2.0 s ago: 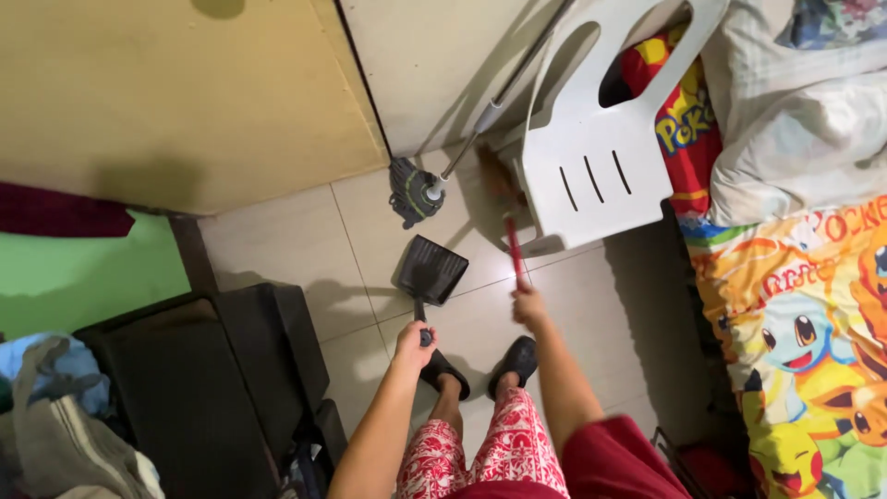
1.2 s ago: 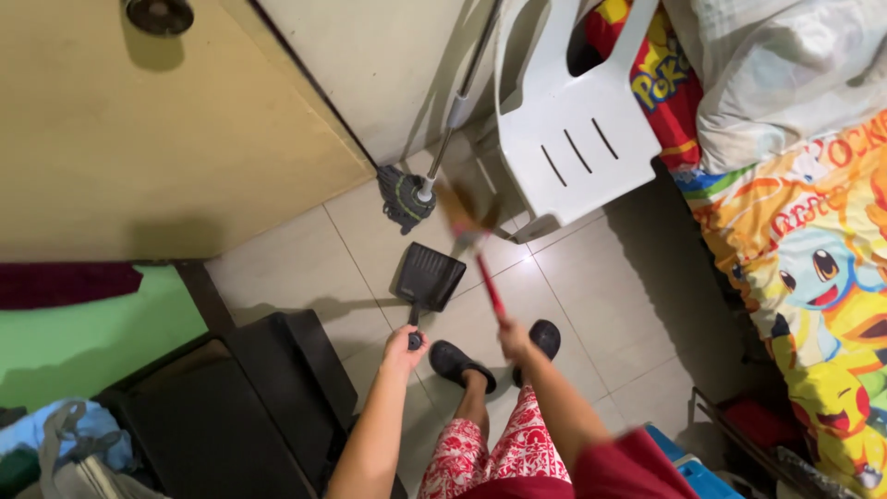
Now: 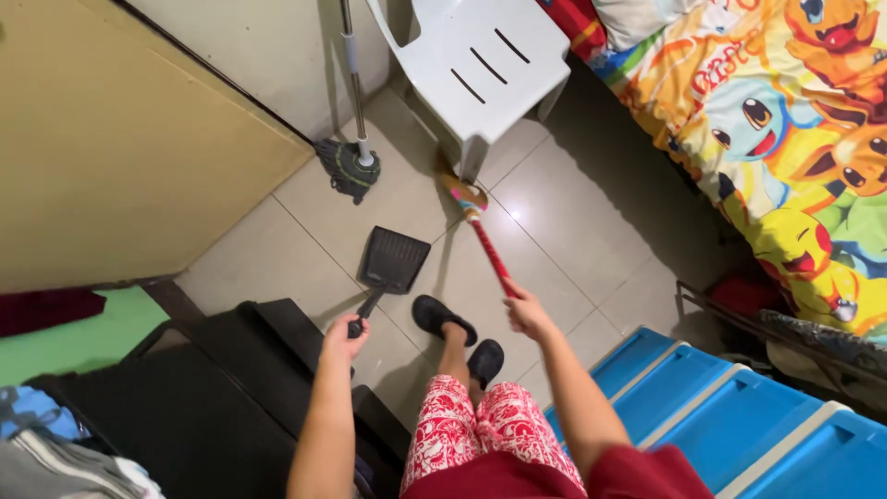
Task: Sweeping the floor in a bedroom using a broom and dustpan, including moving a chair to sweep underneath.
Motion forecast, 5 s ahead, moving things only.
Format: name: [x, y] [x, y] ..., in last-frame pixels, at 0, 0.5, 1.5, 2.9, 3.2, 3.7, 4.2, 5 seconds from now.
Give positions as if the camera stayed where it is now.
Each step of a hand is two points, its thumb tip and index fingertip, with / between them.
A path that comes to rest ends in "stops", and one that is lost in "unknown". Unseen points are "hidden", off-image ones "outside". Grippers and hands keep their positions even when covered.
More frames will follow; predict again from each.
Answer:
red-handled straw broom: [478, 229] [508, 296] [605, 297] [613, 248] [532, 290] [680, 298] [760, 316] [770, 315]
black dustpan: [389, 270] [395, 288] [422, 279] [475, 263] [492, 261] [558, 260] [647, 282] [652, 277]
left hand: [359, 309]/[356, 309] [359, 321]/[357, 323] [388, 303]/[384, 303] [430, 302]/[427, 295] [460, 290]/[457, 290] [517, 293]/[514, 284] [596, 298]/[588, 288] [615, 287]/[610, 288]
right hand: [504, 301]/[501, 278] [555, 392]/[549, 369] [595, 350]/[603, 335] [599, 296]/[597, 298] [541, 369]/[544, 347] [614, 377]/[615, 372] [675, 323]/[695, 330] [674, 344]/[705, 347]

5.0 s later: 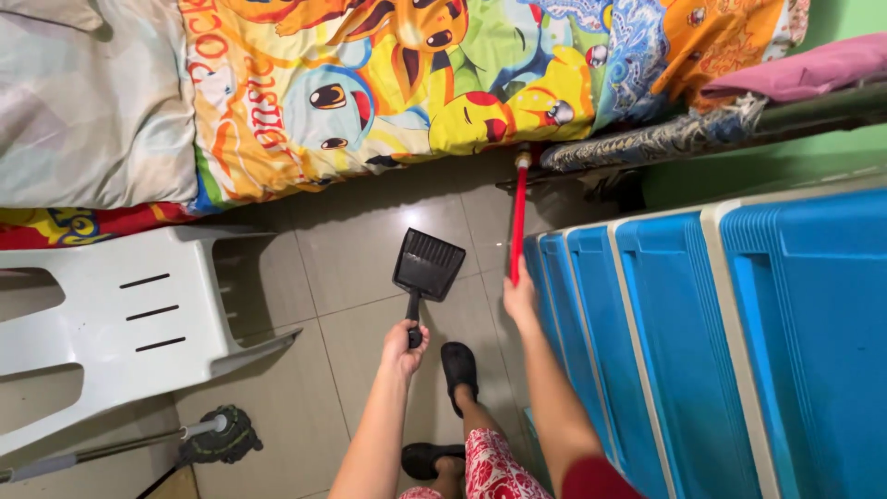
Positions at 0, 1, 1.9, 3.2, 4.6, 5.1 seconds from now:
red-handled straw broom: [521, 180] [509, 207] [488, 261] [349, 277] [317, 319] [342, 299]
black dustpan: [425, 273] [414, 276] [387, 298] [327, 362] [312, 408] [322, 415]
left hand: [413, 318]/[414, 319] [404, 322]/[405, 323] [382, 334]/[383, 335] [325, 421]/[330, 422] [332, 451]/[332, 449] [328, 450]/[331, 449]
right hand: [504, 279]/[522, 252] [518, 307]/[522, 279] [501, 325]/[509, 304] [410, 303]/[391, 287] [379, 320]/[363, 313] [389, 331]/[381, 324]

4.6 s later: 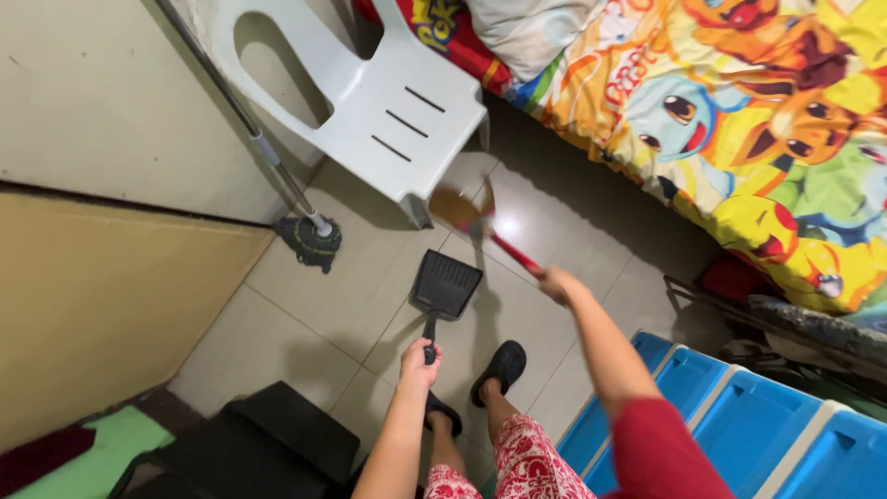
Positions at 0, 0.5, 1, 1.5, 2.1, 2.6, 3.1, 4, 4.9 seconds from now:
red-handled straw broom: [496, 240] [541, 247] [562, 340] [452, 367] [444, 380] [422, 308] [405, 334] [446, 377] [394, 328]
black dustpan: [442, 294] [444, 305] [431, 320] [402, 335] [372, 346] [354, 356] [343, 355] [325, 367] [305, 397]
left hand: [429, 336]/[427, 334] [427, 332]/[426, 333] [398, 356]/[396, 356] [393, 361]/[392, 360] [352, 383]/[349, 379] [326, 411]/[324, 407] [318, 412]/[319, 412] [303, 427]/[301, 425] [275, 468]/[272, 467]
right hand: [541, 286]/[529, 269] [550, 301]/[546, 291] [574, 437]/[575, 414] [474, 443]/[476, 417] [454, 427]/[448, 444] [441, 386]/[442, 352] [458, 431]/[448, 390] [488, 478]/[491, 439] [415, 403]/[419, 366]

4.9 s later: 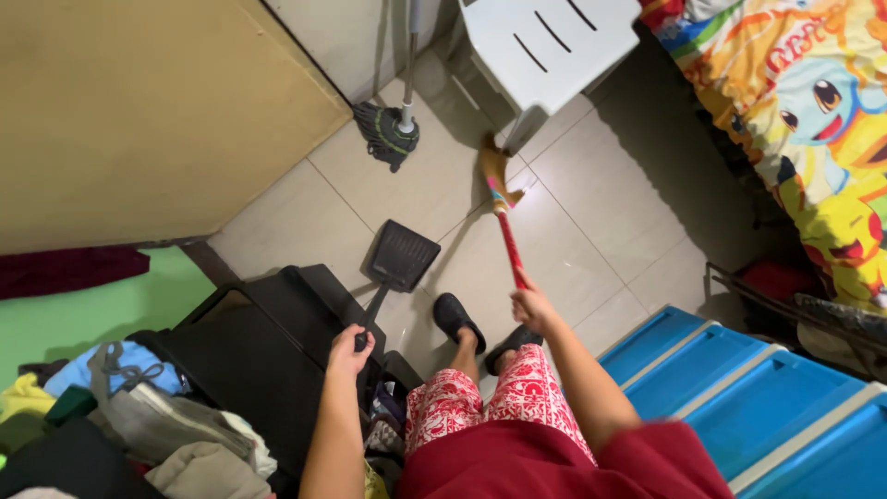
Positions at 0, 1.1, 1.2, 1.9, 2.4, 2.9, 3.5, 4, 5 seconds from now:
red-handled straw broom: [503, 222] [423, 276] [428, 261] [434, 180] [419, 157] [385, 136] [391, 145] [360, 162] [342, 152]
black dustpan: [399, 265] [380, 280] [384, 268] [413, 184] [422, 182] [404, 163] [418, 152] [383, 158] [358, 111]
tan door with metal knob: [146, 118] [146, 118] [146, 118] [146, 118] outside outside [63, 361] [115, 408] [153, 322]
left hand: [363, 321]/[359, 320] [384, 319]/[385, 322] [390, 311]/[393, 313] [442, 225]/[445, 227] outside outside [217, 329]/[202, 331] [260, 448]/[256, 425] [383, 171]/[401, 178]
right hand: [511, 294]/[516, 264] [477, 349]/[463, 317] [478, 345]/[477, 326] [457, 258]/[454, 257] [468, 225]/[465, 224] [433, 194]/[432, 197] [460, 204]/[466, 203] [428, 208]/[429, 205] [432, 91]/[420, 100]

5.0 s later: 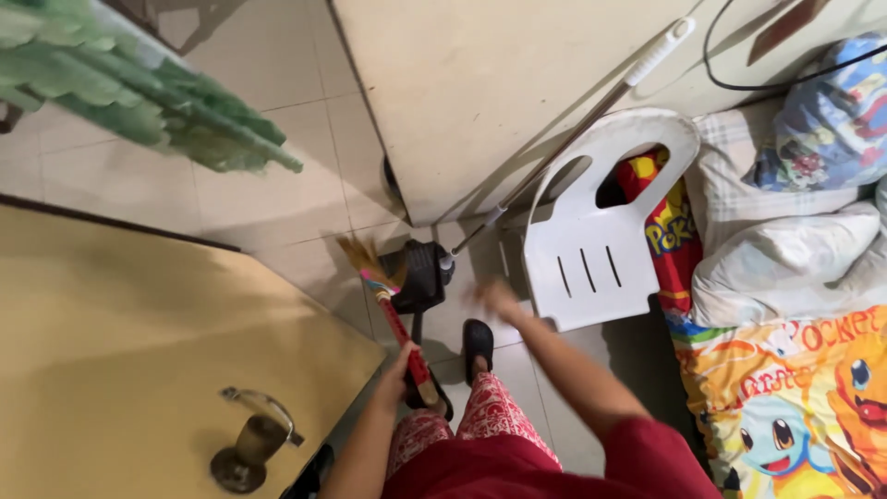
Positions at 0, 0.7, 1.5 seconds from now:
red-handled straw broom: [388, 308] [385, 294] [406, 288]
black dustpan: [416, 284] [409, 267] [428, 272]
gray mop with metal pole: [499, 213] [536, 160] [535, 171]
left hand: [410, 340]/[420, 349] [418, 312]/[421, 321] [434, 303]/[436, 312]
right hand: [476, 300]/[464, 298] [555, 101]/[562, 98] [535, 126]/[564, 103]

